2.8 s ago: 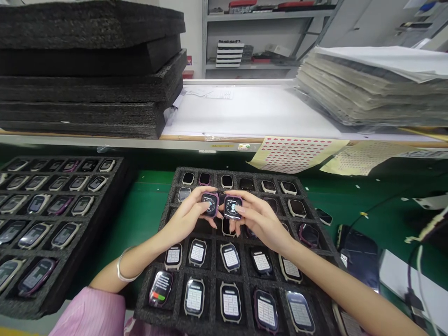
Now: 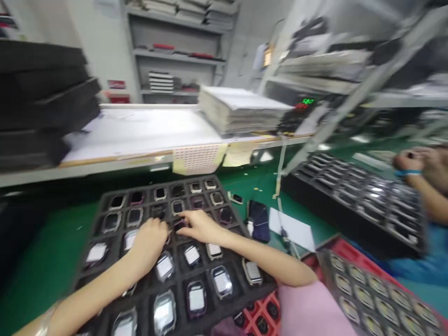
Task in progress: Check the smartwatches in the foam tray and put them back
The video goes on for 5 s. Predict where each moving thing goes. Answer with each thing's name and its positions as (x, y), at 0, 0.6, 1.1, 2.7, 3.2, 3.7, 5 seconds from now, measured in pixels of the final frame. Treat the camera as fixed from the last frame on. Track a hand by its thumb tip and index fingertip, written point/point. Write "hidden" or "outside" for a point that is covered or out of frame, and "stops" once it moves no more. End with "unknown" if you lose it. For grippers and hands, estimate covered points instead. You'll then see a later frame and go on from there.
silver smartwatch: (165, 233) (170, 223) (163, 218) hidden hidden hidden (167, 214)
purple smartwatch: (181, 225) (196, 206) (188, 213) (191, 226) (191, 224) (191, 216) (189, 212)
left hand: (169, 228)/(168, 238) (174, 211)/(173, 207) (176, 216)/(174, 207) unknown
right hand: (180, 232)/(177, 219) (198, 208)/(185, 195) (191, 216)/(178, 205) (197, 239)/(177, 222) (195, 234)/(175, 216) (193, 223)/(178, 207) (188, 211)/(180, 200)

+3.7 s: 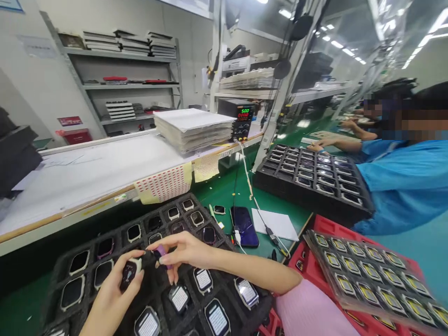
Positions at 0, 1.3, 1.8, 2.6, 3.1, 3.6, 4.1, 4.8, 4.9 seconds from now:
silver smartwatch: hidden (133, 262) (134, 270) (130, 270) (130, 269) (130, 267) (126, 268) (135, 261) (134, 261)
right hand: (162, 264)/(145, 249) (157, 249)/(148, 237) (154, 261)/(143, 248) (153, 258)/(143, 247) (154, 257)/(143, 246) (153, 259)/(143, 247) (154, 256)/(144, 245) (155, 246)/(148, 232) (156, 245)/(149, 233)

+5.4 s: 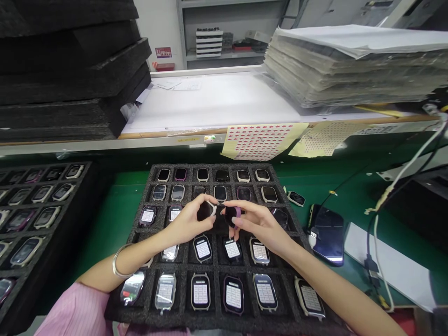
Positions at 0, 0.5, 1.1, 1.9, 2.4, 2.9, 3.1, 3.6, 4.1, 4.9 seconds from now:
left hand: (214, 217)/(217, 203) (214, 218)/(217, 206) (217, 219)/(222, 204) (217, 219)/(221, 204) (216, 219)/(220, 205) (214, 216)/(217, 200) (211, 212)/(215, 198) (217, 216)/(218, 197) (210, 210)/(218, 197) (213, 205)/(212, 193)
right hand: (234, 219)/(224, 201) (233, 221)/(222, 202) (233, 223)/(220, 200) (231, 224)/(219, 200) (232, 222)/(220, 201) (236, 221)/(225, 199) (237, 221)/(225, 200) (236, 218)/(223, 198) (237, 213)/(226, 198) (228, 226)/(223, 200)

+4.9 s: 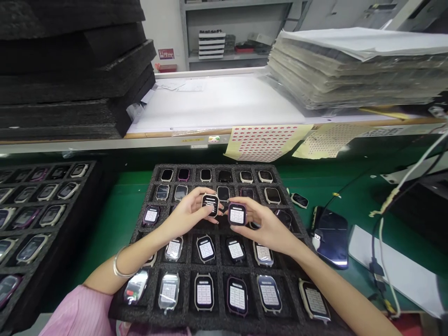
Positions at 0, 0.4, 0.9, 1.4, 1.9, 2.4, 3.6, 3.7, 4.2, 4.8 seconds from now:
silver smartwatch: (210, 204) (211, 208) (210, 208) (200, 215) stops
purple smartwatch: (237, 215) (229, 221) stops
silver smartwatch: hidden (256, 219) (256, 219) (261, 222) (257, 224) hidden (239, 210) stops
purple smartwatch: (284, 217) (283, 219) (282, 220) (297, 206) (296, 194) (292, 211) (270, 212) stops
left hand: (218, 205)/(217, 194) (219, 204)/(218, 197) (220, 221)/(217, 199) (268, 230)/(258, 226) (273, 227)/(260, 227) unknown
right hand: (232, 227)/(227, 200) (245, 219)/(240, 203) (277, 222)/(276, 209) (284, 208)/(281, 200) (275, 195)/(266, 181) (289, 215)/(263, 193) (271, 212)/(255, 195) stops

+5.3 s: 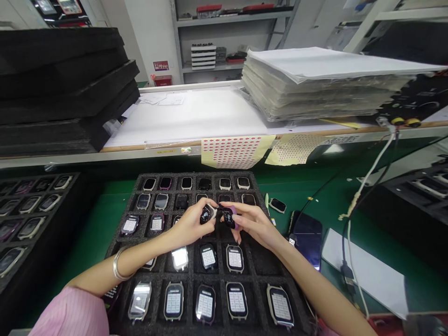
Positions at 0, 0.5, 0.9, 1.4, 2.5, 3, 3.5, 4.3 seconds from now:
purple smartwatch: (230, 217) (231, 211) (235, 212) (235, 214) (253, 227) hidden hidden hidden
silver smartwatch: (249, 199) (249, 199) (249, 199) (249, 199) (247, 201) (225, 204) (229, 212) (228, 216)
left hand: (215, 219)/(218, 208) (216, 216)/(216, 199) (211, 209)/(215, 200) (212, 213)/(216, 202) (219, 226)/(220, 210) (214, 218)/(216, 203) stops
right hand: (232, 216)/(221, 201) (236, 210)/(225, 197) (237, 208)/(228, 194) (234, 213)/(228, 196) (240, 200)/(245, 197) (230, 206)/(222, 191) (235, 211)/(223, 199) (233, 215)/(222, 203)

